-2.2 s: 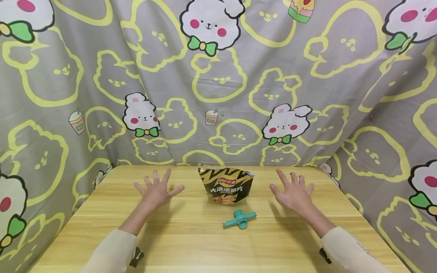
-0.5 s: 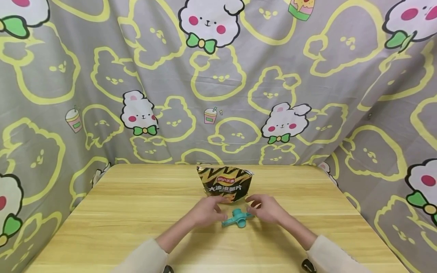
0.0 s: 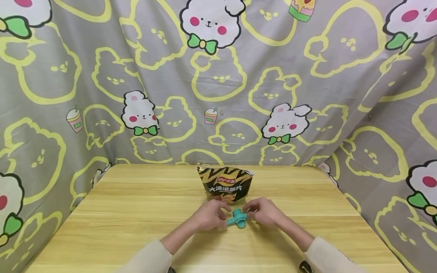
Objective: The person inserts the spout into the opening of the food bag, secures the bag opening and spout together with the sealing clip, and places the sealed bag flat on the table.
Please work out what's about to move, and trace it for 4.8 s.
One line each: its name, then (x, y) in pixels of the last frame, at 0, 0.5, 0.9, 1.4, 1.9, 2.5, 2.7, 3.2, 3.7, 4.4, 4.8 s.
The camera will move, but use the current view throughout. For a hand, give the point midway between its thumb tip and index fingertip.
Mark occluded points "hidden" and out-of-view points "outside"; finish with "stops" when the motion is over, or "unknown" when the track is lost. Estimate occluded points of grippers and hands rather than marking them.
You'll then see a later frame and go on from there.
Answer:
teal capped spout: (239, 218) (239, 217) (237, 212) (236, 210) (235, 206) (235, 207) (236, 208) (238, 208) (240, 208) (241, 204) (244, 204)
teal sealing clip: (238, 219) (237, 217) (235, 214) (234, 211) (235, 209) (236, 211) (237, 212) (238, 213) (238, 213) (236, 216) (236, 218)
left hand: (229, 222) (227, 225) (223, 218) (223, 213) (223, 208) (222, 208) (222, 208) (222, 210) (224, 214) (223, 219) (221, 221)
right hand: (246, 215) (246, 216) (245, 214) (245, 215) (237, 206) (234, 206) (235, 207) (237, 209) (238, 210) (240, 204) (244, 203)

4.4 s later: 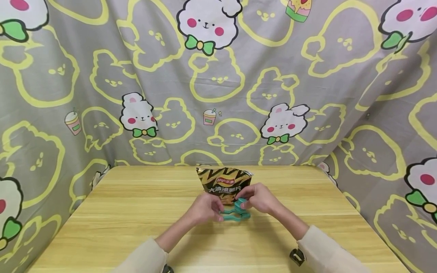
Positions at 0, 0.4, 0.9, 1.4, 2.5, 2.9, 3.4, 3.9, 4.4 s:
teal capped spout: (240, 205) (244, 204) (245, 202) (245, 200) (249, 192) (255, 177) (252, 169) stops
left hand: (223, 220) (221, 222) (223, 211) (231, 180) (229, 171) stops
right hand: (240, 205) (243, 203) (245, 202) (244, 200) (248, 191) (254, 175) (252, 167) (250, 168) (249, 169)

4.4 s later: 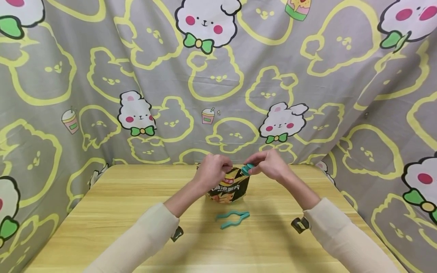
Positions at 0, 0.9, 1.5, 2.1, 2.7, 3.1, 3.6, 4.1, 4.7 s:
teal sealing clip: (234, 218) (234, 218) (234, 218) (234, 218) (234, 218) (233, 217) (234, 218) (237, 212) (253, 192)
right hand: (247, 169) (248, 170) (247, 169) (256, 179) (247, 208) (243, 217) (244, 222) (249, 216) (265, 199)

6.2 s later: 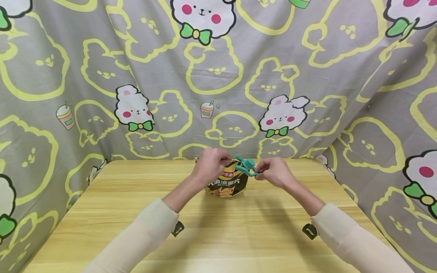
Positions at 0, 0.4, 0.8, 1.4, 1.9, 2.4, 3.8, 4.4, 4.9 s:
left hand: (229, 162) (230, 162) (230, 162) (231, 162) (239, 162) (238, 163) (237, 163) (236, 162) (228, 162)
right hand: (257, 176) (253, 174) (253, 172) (250, 169) (251, 169) (251, 169) (242, 168) (241, 167) (249, 169)

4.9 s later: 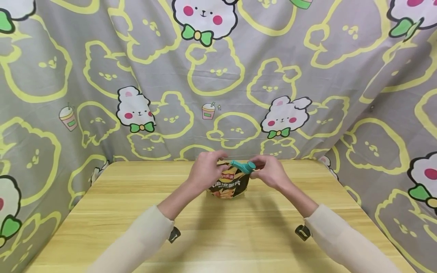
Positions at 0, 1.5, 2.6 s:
teal capped spout: (249, 167) (249, 166) (242, 154)
teal sealing clip: (244, 168) (246, 168) (240, 156)
left hand: (229, 163) (209, 189) (210, 185)
right hand: (251, 170) (242, 191) (243, 190)

